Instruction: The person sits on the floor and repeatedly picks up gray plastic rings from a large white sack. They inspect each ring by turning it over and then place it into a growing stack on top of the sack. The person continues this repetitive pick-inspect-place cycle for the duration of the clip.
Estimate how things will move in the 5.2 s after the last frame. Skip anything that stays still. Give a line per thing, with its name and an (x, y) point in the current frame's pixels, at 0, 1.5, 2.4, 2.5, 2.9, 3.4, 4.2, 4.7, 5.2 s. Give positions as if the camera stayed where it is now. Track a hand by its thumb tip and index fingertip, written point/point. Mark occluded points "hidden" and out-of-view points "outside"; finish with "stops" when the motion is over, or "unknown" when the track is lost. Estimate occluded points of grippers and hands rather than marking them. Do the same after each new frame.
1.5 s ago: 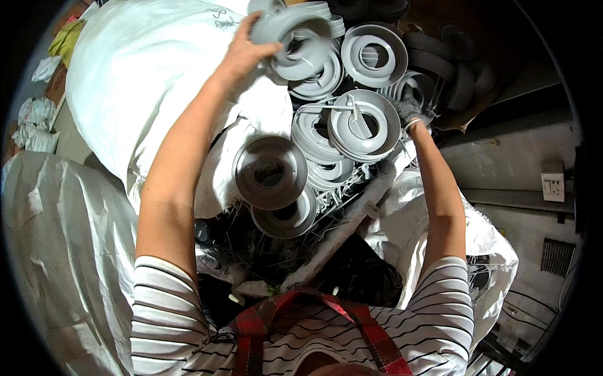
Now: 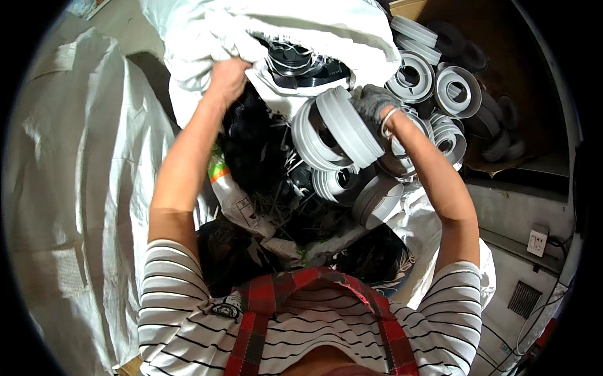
white woven sack of parts: (273, 38) (232, 41) (273, 23) (262, 27) (255, 46) stops
gray plastic ring: hidden (289, 91) (289, 91) (289, 91) (304, 117) (289, 172) (282, 79) (216, 150) (297, 211)
left hand: (242, 72)/(253, 65) outside (270, 25)/(272, 18) (265, 40)/(267, 33) (277, 111)/(277, 98) (251, 159)/(257, 154) (280, 110)/(265, 70) (237, 142)/(217, 119) (286, 197)/(288, 184)
right hand: (344, 102)/(359, 106) (290, 74)/(289, 72) (364, 164)/(362, 159) (356, 143)/(357, 138) (338, 81)/(346, 64) (367, 134)/(370, 121) (387, 135)/(402, 117) (313, 185)/(313, 174) (326, 183)/(331, 172)

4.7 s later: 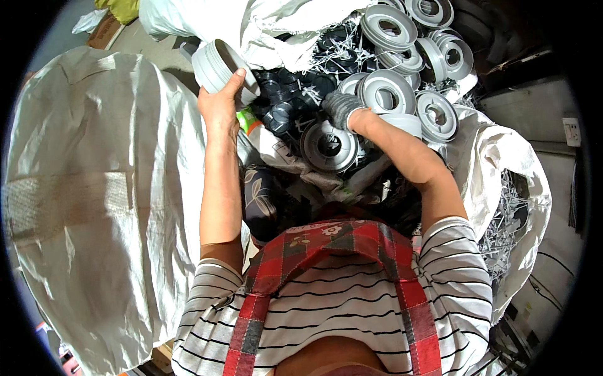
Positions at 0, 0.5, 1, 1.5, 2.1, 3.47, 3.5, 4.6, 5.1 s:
gray plastic ring: (224, 72) (304, 114) (303, 122) (311, 118) (322, 110) (282, 80) stops
gray plastic ring: (401, 128) (401, 128) (401, 128) (401, 128) (401, 128) (264, 103) (263, 102) (292, 103) (307, 100)
black plastic cap: hidden (321, 103) (307, 119) (318, 114) hidden (279, 74) stops
black plastic cap: hidden hidden hidden hidden hidden hidden hidden (307, 106) (280, 82)
left hand: (241, 73)/(226, 68) (297, 112)/(299, 107) (292, 118)/(298, 112) (299, 131)/(308, 118) (307, 152)/(311, 115) (248, 104)/(247, 99) (250, 103)/(245, 98) (305, 136)/(299, 110) (303, 148)/(299, 108)
right hand: (331, 116)/(329, 108) (327, 94)/(332, 89) (311, 131)/(310, 117) (318, 123)/(316, 107) (327, 124)/(324, 109) (322, 87)/(311, 67) (324, 88)/(312, 70) (302, 115)/(305, 102) (314, 118)/(308, 107)

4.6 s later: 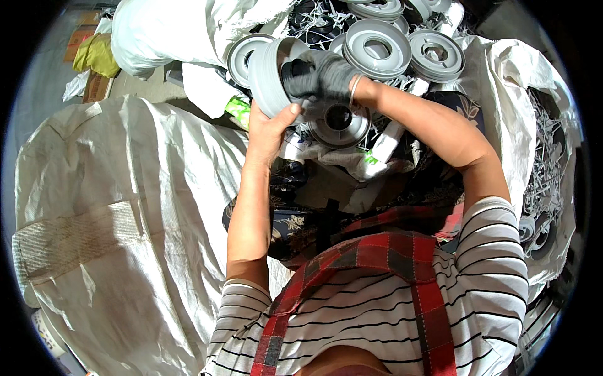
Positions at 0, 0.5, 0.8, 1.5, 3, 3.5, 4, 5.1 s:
gray plastic ring: (279, 80) (293, 72) (245, 56) (240, 71) stops
gray plastic ring: (377, 50) (377, 50) (362, 64) (234, 97) (298, 64) (294, 76) (261, 114) (255, 111)
gray plastic ring: (350, 56) (350, 56) (350, 56) (350, 56) (350, 56) (350, 56) (340, 59) (288, 75)
gray plastic ring: hidden hidden hidden (360, 54) (360, 54) (360, 54) (348, 51) (313, 64)
black plastic cap: (298, 79) (260, 64) (238, 57) (242, 71) stops
left hand: (299, 106)/(287, 83) (305, 121)/(288, 82) (270, 88)/(239, 60) (236, 88)/(237, 83) (302, 116)/(292, 88) (297, 122)/(280, 85) (279, 95)/(282, 95) (272, 72)/(294, 69)
right hand: (292, 87)/(294, 75) (306, 87)/(296, 78) (329, 49)/(337, 52) (294, 77)/(298, 57) (305, 78)/(292, 60) (304, 83)/(295, 70) (333, 75)/(335, 48) (323, 90)/(315, 79)

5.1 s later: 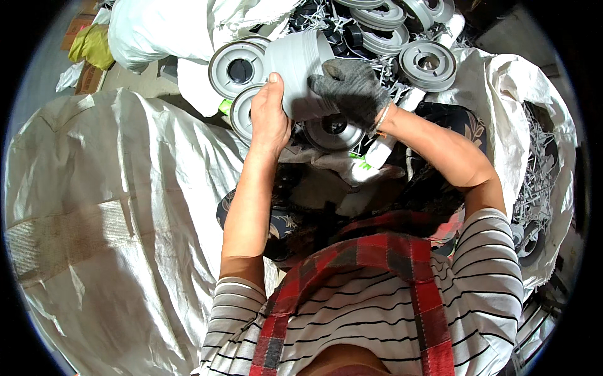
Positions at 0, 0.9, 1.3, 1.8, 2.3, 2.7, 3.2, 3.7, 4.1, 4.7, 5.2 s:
gray plastic ring: (290, 77) (305, 59) (274, 74) (229, 75) (272, 70) (293, 80) (311, 62) (282, 88) (291, 125) stops
gray plastic ring: (316, 68) (331, 53) (321, 46) (390, 31) stops
gray plastic ring: (334, 125) (334, 125) (334, 125) (334, 125) (334, 125) (334, 125) (334, 125) (335, 123) (373, 101) (285, 75) (308, 74)
black plastic cap: hidden hidden hidden hidden (287, 69) (311, 77) (295, 83) (282, 89) (293, 118) stops
left hand: (272, 73)/(294, 70) (312, 83)/(308, 66) (238, 76)/(262, 67) (232, 78)/(237, 75) (276, 80)/(281, 74) (285, 87)/(292, 79) (306, 116)/(288, 77) (283, 131)/(293, 97) (340, 144)/(348, 100) (275, 76)/(287, 81) (292, 73)/(310, 74)
right hand: (322, 94)/(315, 83) (333, 55)/(336, 46) (335, 71)/(329, 49) (320, 61)/(302, 50) (301, 90)/(286, 55) (305, 98)/(296, 58) (324, 49)/(305, 54) (335, 99)/(332, 81) (366, 84)/(367, 70) (329, 34)/(327, 30) (326, 86)/(324, 67)

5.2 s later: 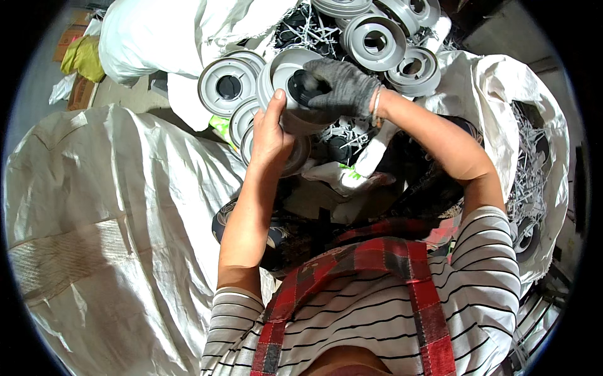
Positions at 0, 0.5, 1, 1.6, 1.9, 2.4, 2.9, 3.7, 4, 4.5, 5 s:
gray plastic ring: (375, 42) (375, 42) (375, 42) (375, 42) (378, 40) (258, 81) (284, 86) (321, 95) (319, 99) (319, 101) (322, 91)
gray plastic ring: (295, 90) (303, 101) (301, 80) (325, 83) (344, 132) (341, 139) stops
black plastic cap: (303, 86) (308, 103) (309, 94) (311, 80) (341, 133) (335, 131) stops
black plastic cap: hidden hidden hidden hidden hidden hidden (322, 70) (324, 96) (321, 100) (325, 103) hidden
left hand: (278, 91)/(297, 91) (277, 98)/(293, 93) (305, 115)/(305, 97) (327, 130)/(324, 94) (344, 148)/(341, 112) (266, 83)/(275, 84) (279, 85)/(288, 86) (301, 97)/(309, 92) (296, 100)/(306, 95) (305, 109)/(308, 103) (334, 133)/(321, 103)
right hand: (313, 102)/(311, 82) (311, 117)/(298, 91) (318, 80)/(311, 70) (344, 63)/(346, 56) (365, 68)/(367, 63) (344, 66)/(344, 61) (328, 81)/(333, 68) (320, 105)/(312, 78) (322, 111)/(315, 86) (324, 118)/(318, 94) (327, 85)/(320, 83)

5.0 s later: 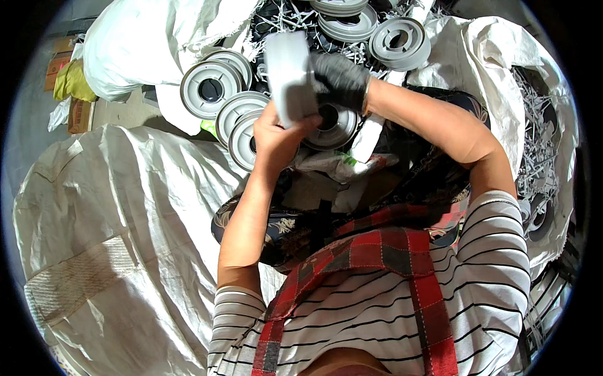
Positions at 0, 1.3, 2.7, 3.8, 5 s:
gray plastic ring: (290, 80) (326, 114) (326, 114) (326, 114) hidden
gray plastic ring: (399, 42) (300, 75) (286, 84) (302, 84) (310, 106)
gray plastic ring: (347, 23) (347, 23) (347, 23) (345, 21) (224, 75)
black plastic cap: hidden hidden (292, 85) (300, 83) (311, 106)
left hand: (315, 121)/(298, 91) (251, 91)/(258, 76) (259, 86)/(273, 78) (311, 133)/(313, 97) (208, 89)/(214, 83)
right hand: (300, 72)/(295, 71) (309, 32)/(293, 20) (298, 93)/(275, 62) (331, 23)/(327, 15) (306, 43)/(304, 38)

